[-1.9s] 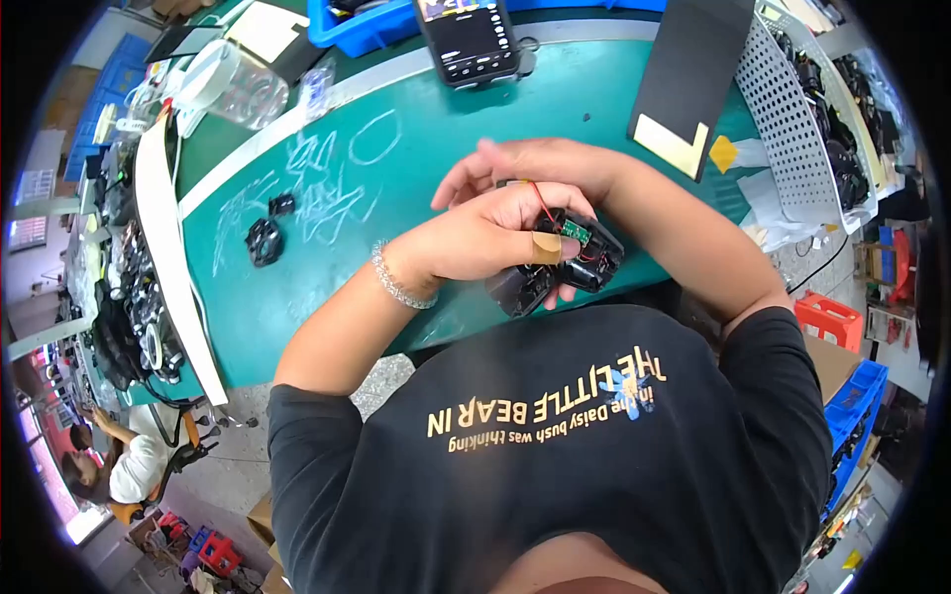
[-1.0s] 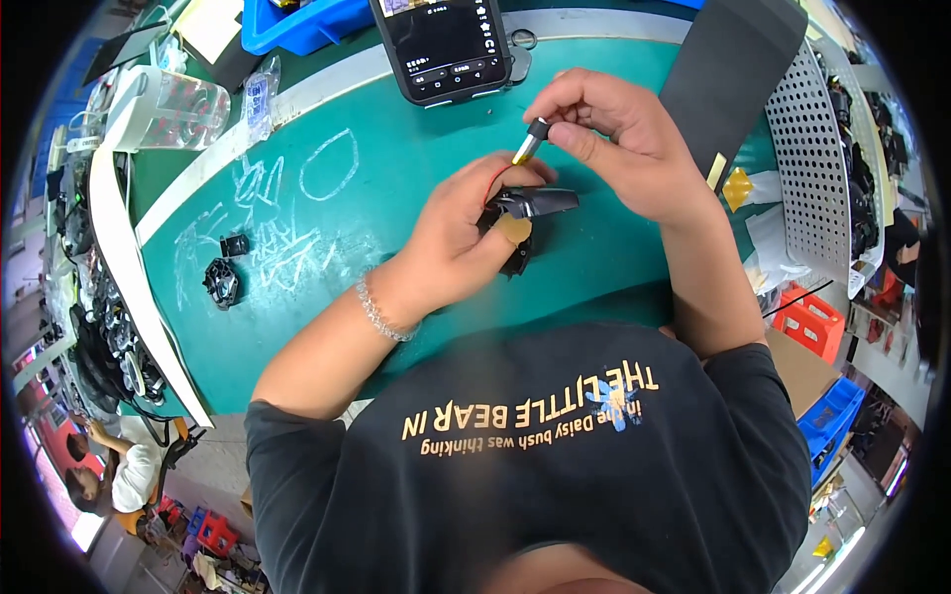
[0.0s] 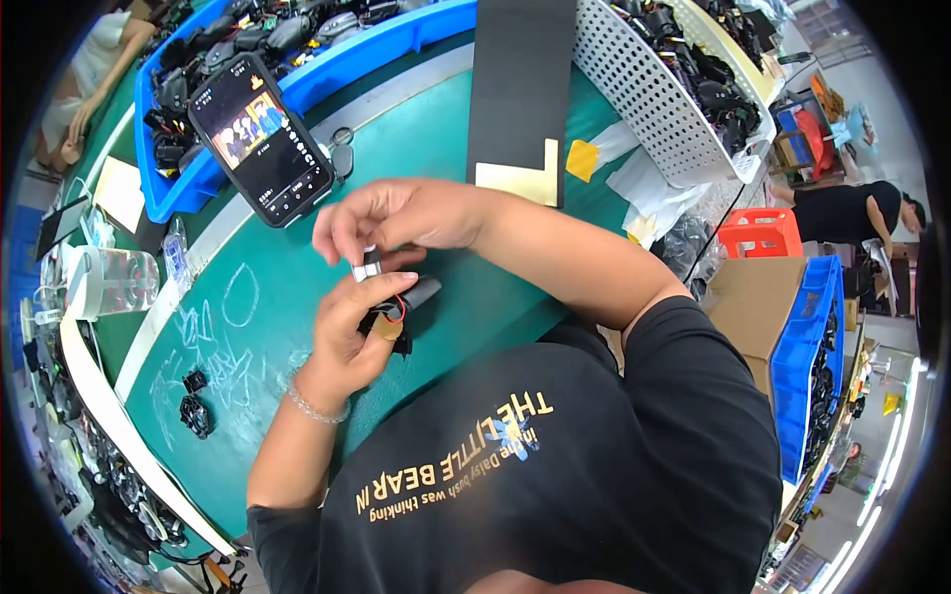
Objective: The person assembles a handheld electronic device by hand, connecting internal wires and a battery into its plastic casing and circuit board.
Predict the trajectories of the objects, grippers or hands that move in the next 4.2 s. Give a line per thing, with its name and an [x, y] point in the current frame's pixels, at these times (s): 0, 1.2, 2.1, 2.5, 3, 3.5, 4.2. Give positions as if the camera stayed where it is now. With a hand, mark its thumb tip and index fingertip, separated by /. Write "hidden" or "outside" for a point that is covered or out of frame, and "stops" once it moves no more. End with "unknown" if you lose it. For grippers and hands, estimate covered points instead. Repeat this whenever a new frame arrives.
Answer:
black plastic device casing with circuit board: [398, 307] [405, 305] [406, 289] [420, 286] [389, 234] [391, 263] [398, 271]
small silver battery with yellow tape: [367, 267] [370, 259] [372, 253] [391, 238] [349, 202] [345, 247] [354, 252]
small black foam strip: hidden hidden [527, 96] [434, 136] [381, 133] [348, 217] [348, 249]
left hand: [393, 313]/[411, 278] [399, 296]/[421, 265] [405, 294]/[424, 262] [413, 286]/[428, 250] [389, 250]/[391, 215] [379, 286]/[378, 238] [386, 293]/[388, 244]
right hand: [368, 253]/[359, 269] [557, 159]/[549, 149] [529, 79]/[529, 76] [463, 133]/[443, 130] [397, 121]/[375, 94] [345, 220]/[347, 209] [345, 240]/[354, 236]

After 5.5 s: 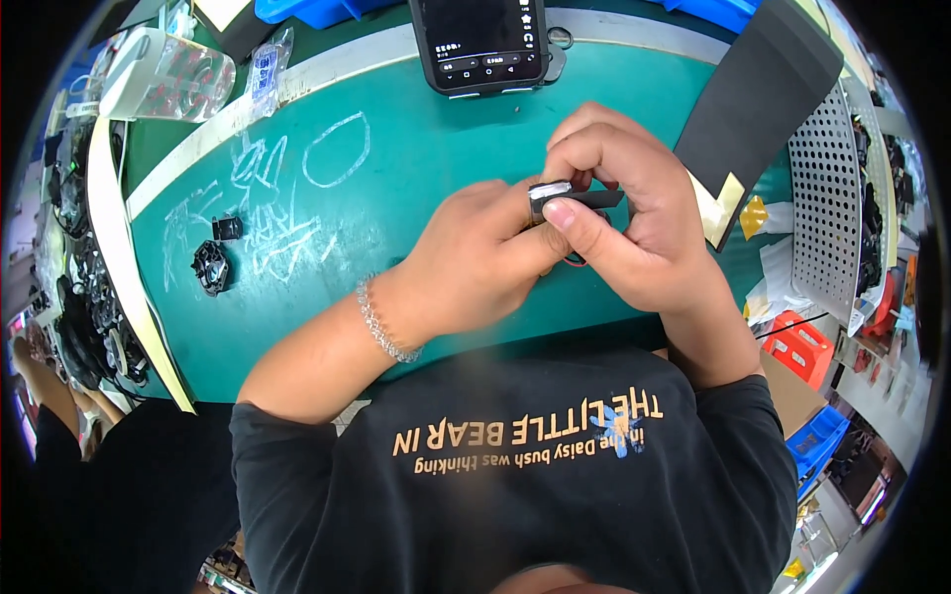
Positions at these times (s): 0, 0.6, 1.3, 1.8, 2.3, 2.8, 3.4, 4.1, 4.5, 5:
black plastic device casing with circuit board: [582, 247] [605, 310] [595, 304] [609, 270] [522, 198] [526, 155] [559, 147] [551, 171] [536, 188] [523, 157]
small silver battery with yellow tape: [550, 196] [542, 273] [547, 272] [566, 280] [621, 144] [635, 123] hidden hidden [573, 146] [568, 141]
small black foam strip: [582, 199] [561, 276] [552, 282] [575, 286] [634, 155] hidden hidden hidden hidden hidden
left hand: [558, 250]/[574, 230] [587, 311]/[616, 282] [584, 297]/[586, 274] [569, 305]/[589, 269] [516, 192]/[543, 148] [526, 150]/[531, 118] [556, 151]/[550, 123] [547, 173]/[542, 138] [540, 181]/[541, 147] [525, 150]/[521, 111]
right hand: [555, 213]/[553, 186] [579, 274]/[548, 248] [558, 296]/[564, 241] [557, 316]/[556, 259] [603, 159]/[615, 133] [622, 125]/[604, 100] [617, 98]/[602, 75] [555, 128]/[556, 112] [542, 154]/[569, 105] [533, 146]/[556, 120]

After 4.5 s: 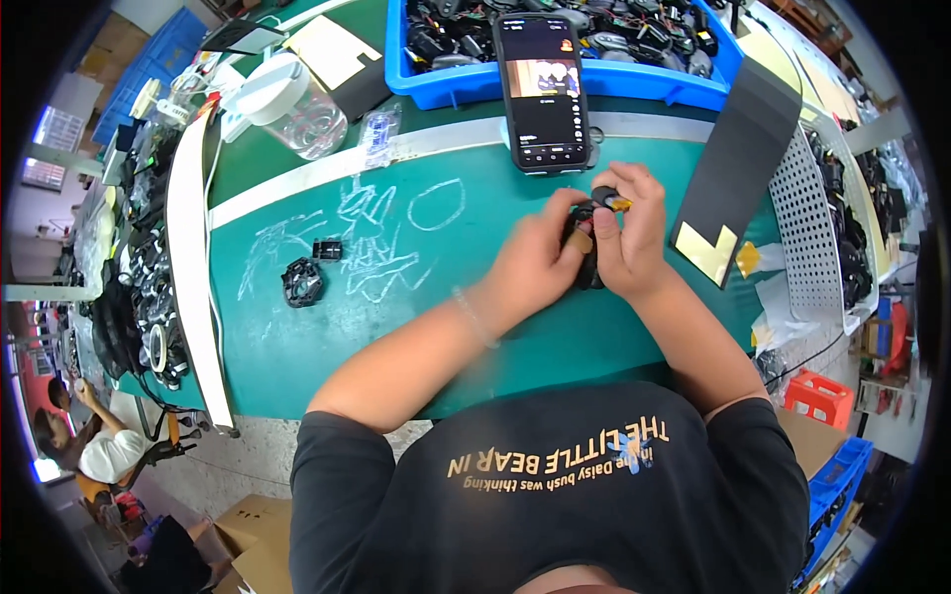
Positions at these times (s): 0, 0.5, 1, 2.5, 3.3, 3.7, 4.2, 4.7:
black plastic device casing with circuit board: [584, 238] [575, 215] [575, 207] [583, 212] [582, 215] [582, 213] [583, 218] [581, 224]
small silver battery with yellow tape: [611, 199] [607, 199] [599, 186] [595, 190] [593, 192] [590, 193] [587, 192] [579, 187]
left hand: [587, 232]/[587, 208] [577, 209]/[574, 183] [574, 205]/[570, 187] [584, 208]/[591, 189] [586, 214]/[591, 193] [583, 212]/[591, 195] [578, 213]/[589, 201] [565, 207]/[585, 202]
right hand: [592, 206]/[608, 173] [584, 203]/[599, 184] [589, 199]/[592, 179] [594, 195]/[600, 188] stops

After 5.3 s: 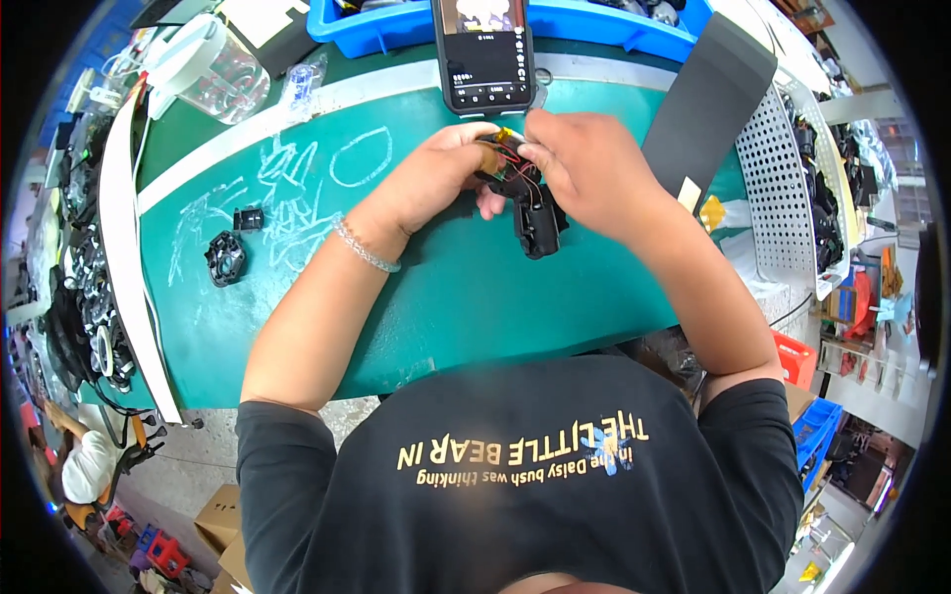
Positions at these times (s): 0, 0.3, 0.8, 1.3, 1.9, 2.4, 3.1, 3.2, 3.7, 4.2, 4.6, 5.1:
small silver battery with yellow tape: [513, 138] [511, 139] [516, 137] [519, 157] [530, 168] [526, 163] [521, 155] [523, 156] [528, 156] [533, 151] [531, 147] [529, 137]
left hand: [499, 159]/[522, 159] [498, 162]/[522, 159] [508, 155]/[518, 146] [513, 172]/[519, 156] [514, 184]/[519, 151] [517, 180]/[517, 153] [517, 172]/[512, 151] [519, 171]/[512, 149] [517, 180]/[513, 152] [518, 169]/[504, 144] [514, 173]/[510, 135] [507, 160]/[506, 131]
right hand: [531, 152]/[544, 143] [533, 157]/[539, 148] [530, 138]/[532, 149] [531, 151]/[531, 164] [522, 184]/[530, 147] [520, 169]/[527, 153] [515, 161]/[520, 151] [519, 160]/[521, 146] [524, 162]/[521, 150] [514, 157]/[518, 147] [516, 157]/[516, 147] [524, 151]/[514, 135]

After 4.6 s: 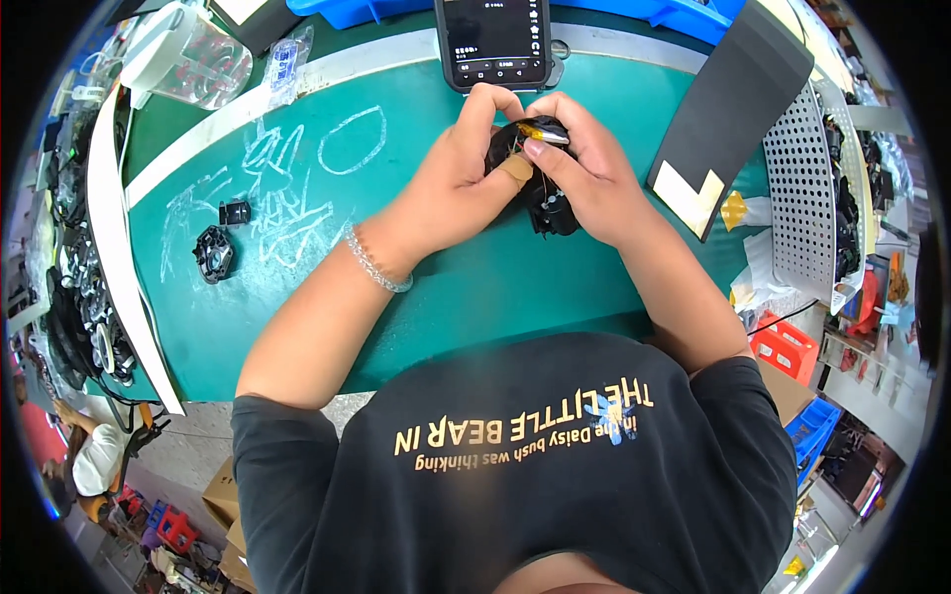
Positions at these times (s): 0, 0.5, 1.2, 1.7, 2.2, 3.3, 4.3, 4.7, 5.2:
black plastic device casing with circuit board: [535, 157] [531, 148] [535, 150] [534, 148] [856, 183] hidden hidden hidden hidden
black plastic device casing with circuit board: hidden hidden hidden hidden hidden hidden hidden outside [621, 118]
left hand: [524, 161]/[520, 119] [517, 147]/[516, 113] [523, 149]/[520, 118] [526, 158]/[521, 117] [447, 91]/[456, 80] [504, 105]/[499, 101] [550, 149]/[533, 138] [551, 157]/[536, 143] [573, 149]/[607, 161]
right hand: [527, 145]/[527, 133] [536, 137]/[526, 118] [548, 120]/[526, 132] [552, 125]/[538, 141] [890, 183]/[853, 158] [841, 74]/[847, 74] outside outside [641, 181]/[645, 110]

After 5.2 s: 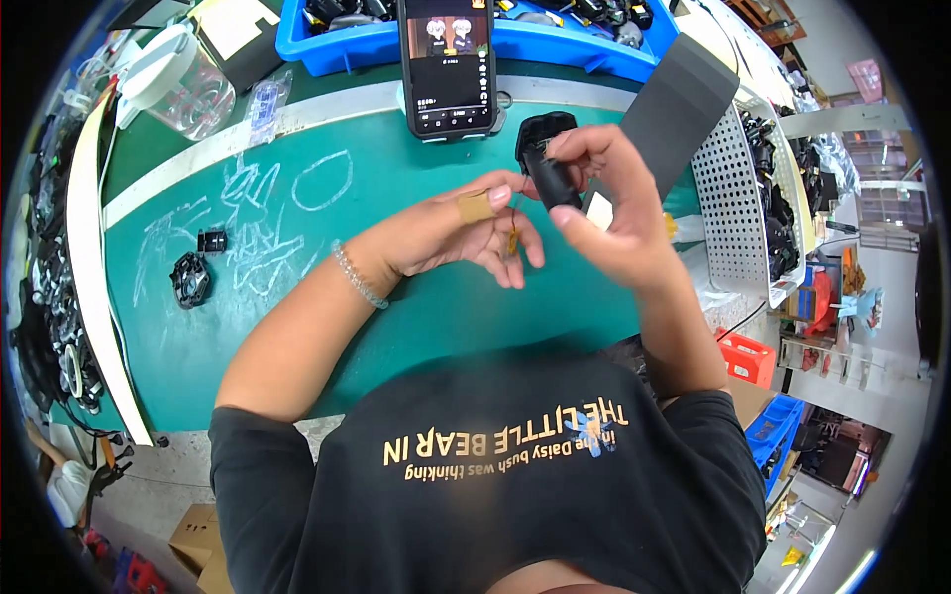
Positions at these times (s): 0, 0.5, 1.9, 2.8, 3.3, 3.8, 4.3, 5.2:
black plastic device casing with circuit board: [547, 157] [502, 182] [504, 162] [498, 187] [516, 170] [528, 159] [508, 165] [512, 180]
left hand: [508, 186]/[540, 195] [505, 176]/[518, 147] [489, 163]/[493, 145] [506, 177]/[494, 162] [497, 198]/[496, 158] [499, 210]/[480, 193] [466, 171]/[459, 166] [496, 174]/[504, 173]
right hand: [566, 207]/[567, 149] [532, 234]/[535, 180] [524, 169]/[542, 144] [507, 162]/[503, 152] [531, 138]/[525, 130] [544, 134]/[544, 126] [516, 138]/[520, 130] [524, 145]/[519, 142]

